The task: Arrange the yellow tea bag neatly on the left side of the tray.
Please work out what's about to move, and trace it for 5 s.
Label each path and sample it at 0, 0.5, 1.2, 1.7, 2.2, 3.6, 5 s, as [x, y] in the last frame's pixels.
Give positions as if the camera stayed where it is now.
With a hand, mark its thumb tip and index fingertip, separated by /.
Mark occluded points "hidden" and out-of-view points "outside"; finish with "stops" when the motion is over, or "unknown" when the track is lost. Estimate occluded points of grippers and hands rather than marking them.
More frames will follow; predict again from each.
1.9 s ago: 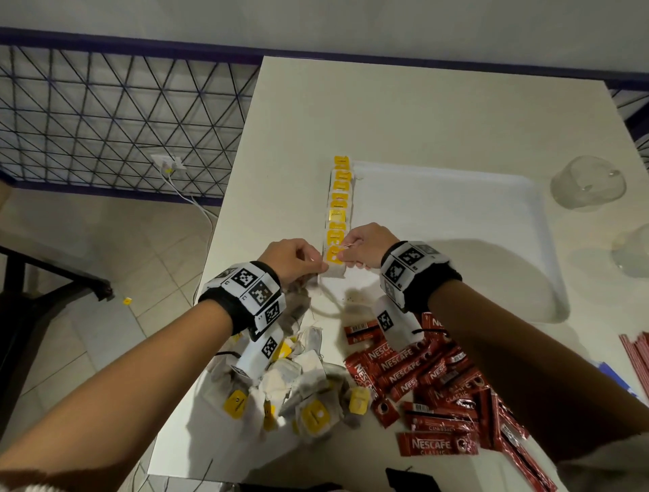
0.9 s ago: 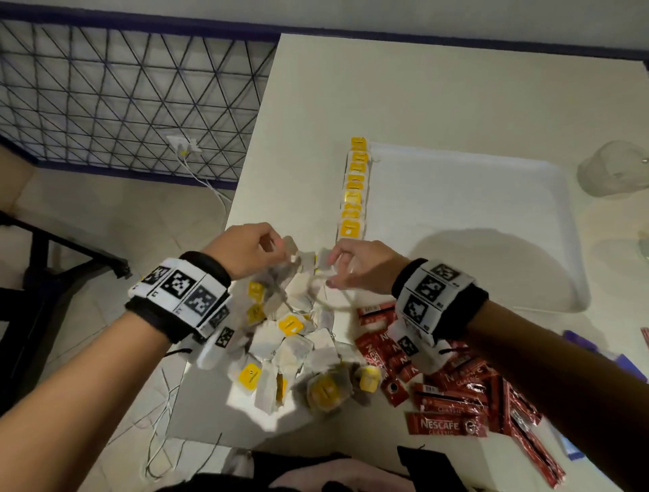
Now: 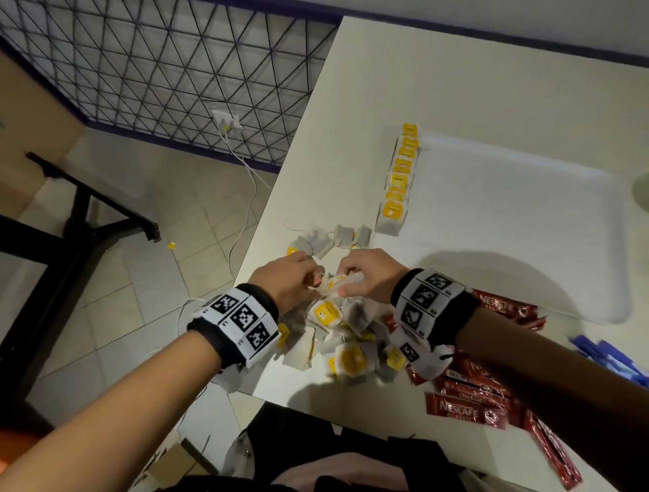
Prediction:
tea bag with yellow tag: hidden hidden hidden hidden hidden [336, 277] [396, 232]
bunch of white tea bags: [330, 281] [352, 267] [358, 261] [327, 246] [352, 235] [319, 230] [363, 230]
left hand: [322, 290]/[317, 271] [341, 255]/[352, 253] [373, 247]/[384, 257] [335, 249]/[338, 230] [375, 226]/[380, 211] [335, 240]/[334, 225] [392, 225]/[389, 227]
right hand: [334, 288]/[335, 277] [354, 274]/[356, 265] [348, 239]/[357, 235] [369, 225]/[380, 228] [361, 188]/[356, 213] [345, 276]/[313, 266] [394, 231]/[401, 228]

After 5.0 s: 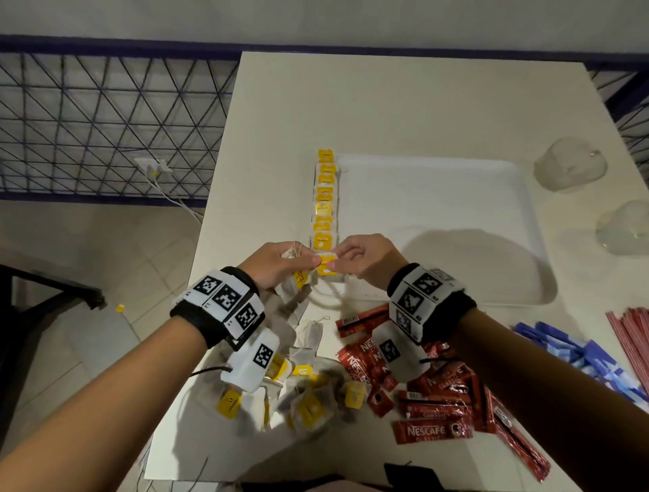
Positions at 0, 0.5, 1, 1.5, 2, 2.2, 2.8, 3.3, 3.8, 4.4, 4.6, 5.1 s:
tea bag with yellow tag: [327, 266] [322, 254] [322, 254] hidden hidden hidden hidden hidden hidden [319, 249] stops
tea bag with yellow tag: hidden hidden hidden hidden [308, 265] [322, 280] [320, 283] [320, 274] [315, 245] [322, 283] [325, 287] [321, 262]
tea bag with yellow printed tag: hidden hidden hidden [293, 257] [286, 272] [284, 271] [286, 292] [292, 292] [292, 271] [281, 286] [273, 279] [295, 290]
bunch of white tea bags: [293, 272] [294, 253] [292, 249] [282, 248] [274, 259] [272, 260] [286, 266] [288, 262] [282, 244] [270, 266] [260, 261] [291, 261]
left hand: [321, 260]/[318, 264] [317, 247]/[306, 252] [322, 237]/[305, 241] [308, 228]/[304, 227] [302, 254]/[303, 244] [301, 255]/[298, 245] [309, 280]/[317, 258] [313, 280]/[306, 271] [310, 249]/[303, 243] [300, 265]/[298, 261] [289, 259]/[288, 257] [316, 278]/[318, 273]
right hand: [325, 265]/[331, 261] [336, 247]/[332, 253] [327, 231]/[340, 237] [308, 239]/[314, 236] [311, 240]/[316, 234] [311, 254]/[312, 245] [317, 285]/[330, 283] [319, 253]/[323, 266] [327, 256]/[334, 250] [318, 275]/[322, 272] [318, 279]/[323, 276] [316, 255]/[321, 253]

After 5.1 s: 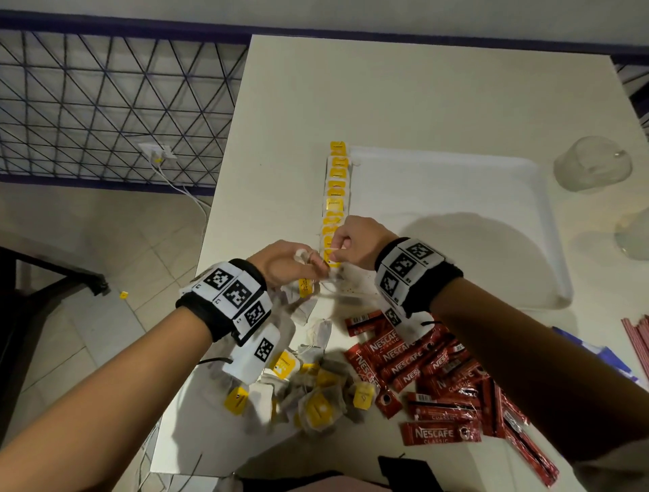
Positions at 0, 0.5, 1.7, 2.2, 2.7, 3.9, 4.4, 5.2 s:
tea bag with yellow printed tag: [305, 288] [305, 288] [310, 260] [314, 268] [340, 273] [337, 281] [333, 269] [335, 273]
bunch of white tea bags: [301, 258] [305, 260] [297, 248] [295, 260] [282, 258] [301, 284] [302, 265] [307, 259]
left hand: [326, 275]/[329, 271] [330, 280]/[331, 276] [322, 239]/[325, 230] [323, 252]/[320, 251] [304, 254]/[303, 254] [326, 289]/[333, 285] [328, 272]/[308, 283] [336, 259]/[313, 268]
right hand: [327, 252]/[331, 249] [334, 245]/[338, 230] [311, 244]/[324, 261] [321, 262]/[328, 263] [343, 269]/[341, 254] [339, 270]/[333, 261] [334, 253]/[331, 252] [339, 261]/[338, 257]

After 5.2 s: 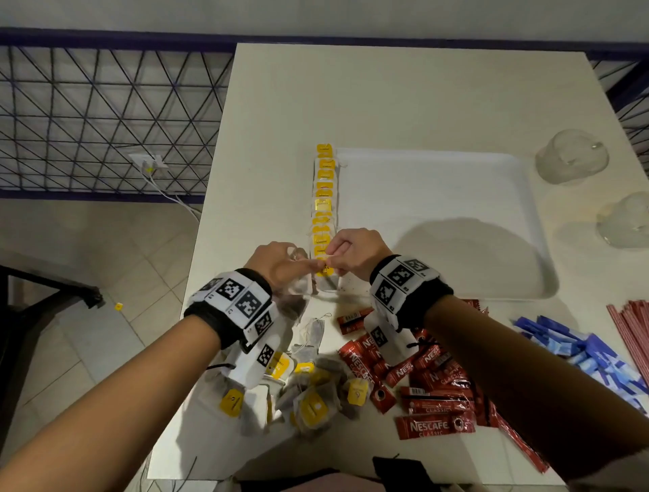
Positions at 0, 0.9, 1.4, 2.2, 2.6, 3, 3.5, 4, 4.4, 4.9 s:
tea bag with yellow tag: hidden [329, 230] [327, 212] [357, 227] [363, 210] [349, 185] [349, 152] stops
tea bag with yellow tag: hidden hidden hidden hidden hidden hidden [285, 160] [293, 165] [316, 166] [328, 161]
bunch of white tea bags: [297, 260] [295, 246] [298, 215] [317, 231] [326, 207] [306, 183] [277, 171] [278, 178] [294, 158] hidden
left hand: [326, 259]/[304, 268] [332, 220]/[319, 227] [321, 203]/[320, 219] [346, 222]/[346, 218] [354, 201]/[348, 204] [330, 173]/[331, 185] [291, 140]/[294, 145] [284, 174]/[290, 148] [316, 168]/[306, 154] [333, 163]/[332, 170]
right hand: [329, 260]/[328, 257] [330, 231]/[342, 226] [328, 199]/[337, 198] [354, 215]/[352, 218] [369, 210]/[359, 212] [352, 174]/[349, 178] [355, 149]/[352, 151] [348, 136]/[357, 140] [320, 162]/[330, 164] [325, 147]/[332, 160]

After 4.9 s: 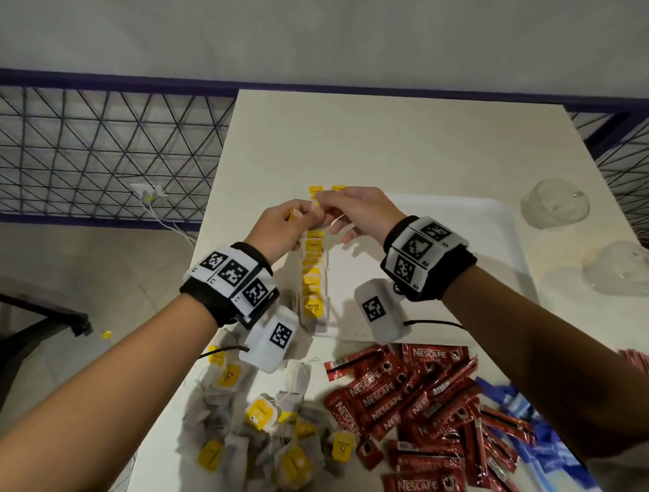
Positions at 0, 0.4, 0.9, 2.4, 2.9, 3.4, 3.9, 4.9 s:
tea bag with yellow tag: [316, 210] [332, 235] [331, 249] [338, 202] stops
tea bag with yellow tag: hidden hidden hidden [279, 217] [285, 223] [310, 234] [319, 230] [339, 226]
left hand: [323, 211]/[321, 217] [326, 227]/[322, 233] [329, 244]/[317, 246] [294, 222]/[298, 214] [299, 210]/[310, 212] [322, 226]/[332, 237] [318, 218]/[337, 219] [333, 216]/[335, 222]
right hand: [314, 197]/[321, 209] [334, 221]/[330, 224] [346, 216]/[348, 226] [340, 197]/[344, 193] [341, 188]/[353, 187] [310, 220]/[311, 218] [321, 209]/[323, 205] [345, 218]/[345, 215]

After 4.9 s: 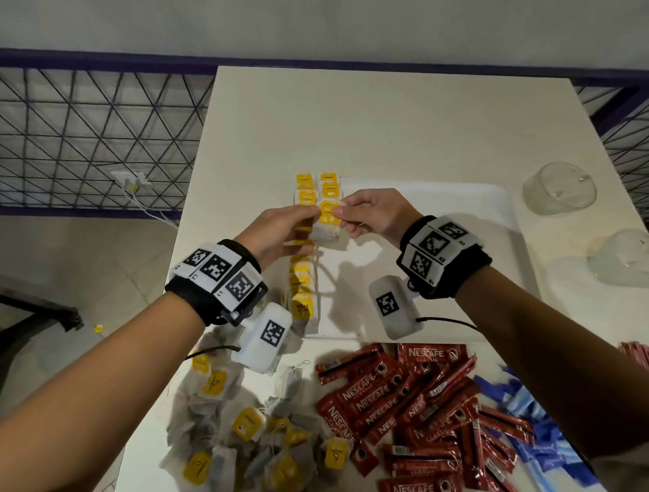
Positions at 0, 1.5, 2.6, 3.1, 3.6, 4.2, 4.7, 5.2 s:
tea bag with yellow tag: [328, 220] [321, 232] [328, 231] [331, 227] [332, 201] stops
left hand: [321, 210]/[323, 217] [321, 235]/[328, 231] [333, 230]/[325, 225] [335, 229]/[323, 220] [265, 212]/[270, 205] [256, 286]/[244, 272] [244, 371]/[245, 306] [245, 352]/[237, 340]
right hand: [334, 211]/[334, 207] [325, 223]/[331, 224] [337, 241]/[329, 234] [330, 218]/[333, 220] [329, 190]/[334, 187] [309, 235]/[312, 223] [260, 381]/[248, 346] [271, 428]/[258, 380]

